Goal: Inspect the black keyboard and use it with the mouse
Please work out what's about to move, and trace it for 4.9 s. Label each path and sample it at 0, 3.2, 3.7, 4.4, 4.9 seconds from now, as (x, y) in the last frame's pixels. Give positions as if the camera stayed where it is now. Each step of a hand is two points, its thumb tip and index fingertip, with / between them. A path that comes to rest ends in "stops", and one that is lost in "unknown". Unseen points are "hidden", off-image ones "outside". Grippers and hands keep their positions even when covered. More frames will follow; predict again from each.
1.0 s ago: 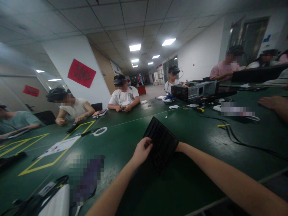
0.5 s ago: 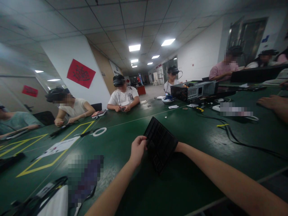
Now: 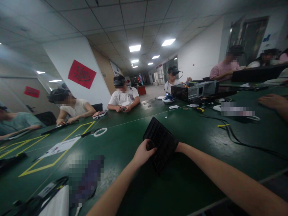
black keyboard-like grid panel: (161, 145) hidden hidden (123, 133) (153, 143)
small black mouse-like device: hidden (169, 135) (168, 136) (161, 137) (163, 141)
right hand: (158, 150)/(151, 143) (167, 140)/(165, 133) (167, 140)/(165, 133) (161, 141)/(158, 134) (158, 149)/(155, 140)

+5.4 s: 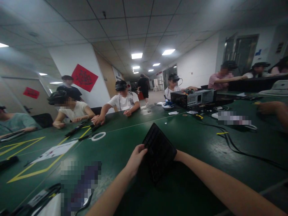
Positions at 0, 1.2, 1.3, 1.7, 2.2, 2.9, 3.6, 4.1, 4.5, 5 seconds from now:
black keyboard-like grid panel: (159, 152) (159, 152) (159, 152) (159, 152) (159, 152) (159, 153) (157, 152) (91, 137) (84, 147) (71, 164)
small black mouse-like device: hidden hidden hidden hidden hidden hidden hidden (160, 153) (159, 153) (188, 127)
left hand: (146, 152)/(144, 146) (150, 158)/(153, 159) (150, 158)/(155, 157) (150, 150)/(149, 155) (149, 152)/(151, 152) (140, 148)/(142, 150) (152, 153)/(148, 152) (94, 138)/(88, 149) unknown
right hand: (156, 155)/(150, 151) (157, 155)/(150, 151) (157, 155)/(150, 150) (158, 156)/(153, 153) (158, 156)/(151, 151) (158, 157)/(152, 154) (158, 158)/(152, 152) (160, 160)/(155, 150) (160, 162)/(155, 151) (185, 129)/(185, 124)

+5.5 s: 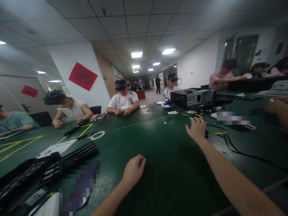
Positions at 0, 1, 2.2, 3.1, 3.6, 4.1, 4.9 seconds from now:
black keyboard-like grid panel: (70, 162) (70, 162) (70, 162) hidden hidden (92, 140) (137, 148)
left hand: (144, 159)/(145, 163) (138, 152)/(144, 152) (148, 158)/(140, 167) unknown
right hand: (187, 125)/(188, 119) (147, 166)/(147, 167) (190, 134)/(189, 134) stops

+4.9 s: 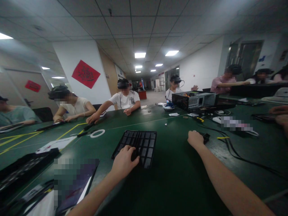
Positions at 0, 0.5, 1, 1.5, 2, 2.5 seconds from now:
black keyboard-like grid panel: (137, 148) (143, 152) (140, 150) (139, 149) stops
small black mouse-like device: (204, 137) (204, 137) (204, 137) (199, 136) (195, 135) (155, 147)
left hand: (137, 156)/(136, 150) (142, 163)/(141, 155) (139, 160)/(138, 152) (138, 160)/(137, 152) stops
right hand: (191, 137)/(190, 136) (190, 134)/(189, 133) (206, 128)/(203, 125) (203, 129)/(206, 129) (194, 137)/(200, 132) (156, 154)/(153, 143)

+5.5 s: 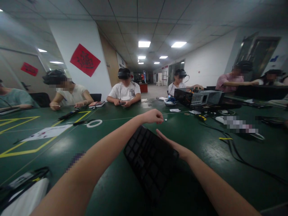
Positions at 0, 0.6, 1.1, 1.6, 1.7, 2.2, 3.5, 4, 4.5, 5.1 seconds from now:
black keyboard-like grid panel: hidden (153, 165) (152, 161) (152, 164) (150, 163) (150, 163) (150, 164) (72, 135) (69, 144) (69, 144)
small black mouse-like device: hidden hidden hidden hidden hidden hidden hidden (152, 159) (153, 158) (163, 136)
left hand: (163, 122)/(162, 124) (162, 127)/(159, 128) (137, 165)/(137, 166) (139, 162)/(140, 163) (138, 158)/(135, 164) (135, 163)/(139, 163) (142, 171)/(139, 156) (82, 133)/(71, 143) (74, 140)/(66, 147) (67, 157)/(70, 160)

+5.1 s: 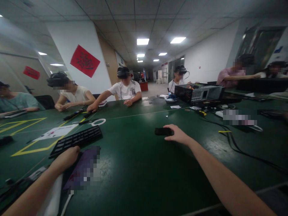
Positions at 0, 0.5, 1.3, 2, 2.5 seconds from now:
small black mouse-like device: (164, 131) (194, 126) (193, 126) (183, 125) (170, 133)
left hand: (77, 153)/(80, 156) (78, 153)/(80, 156) (72, 161)/(77, 159) unknown
right hand: (166, 140)/(164, 128) (189, 127)/(200, 122) (189, 127)/(197, 122) (183, 129)/(185, 122) (173, 137)/(169, 130)

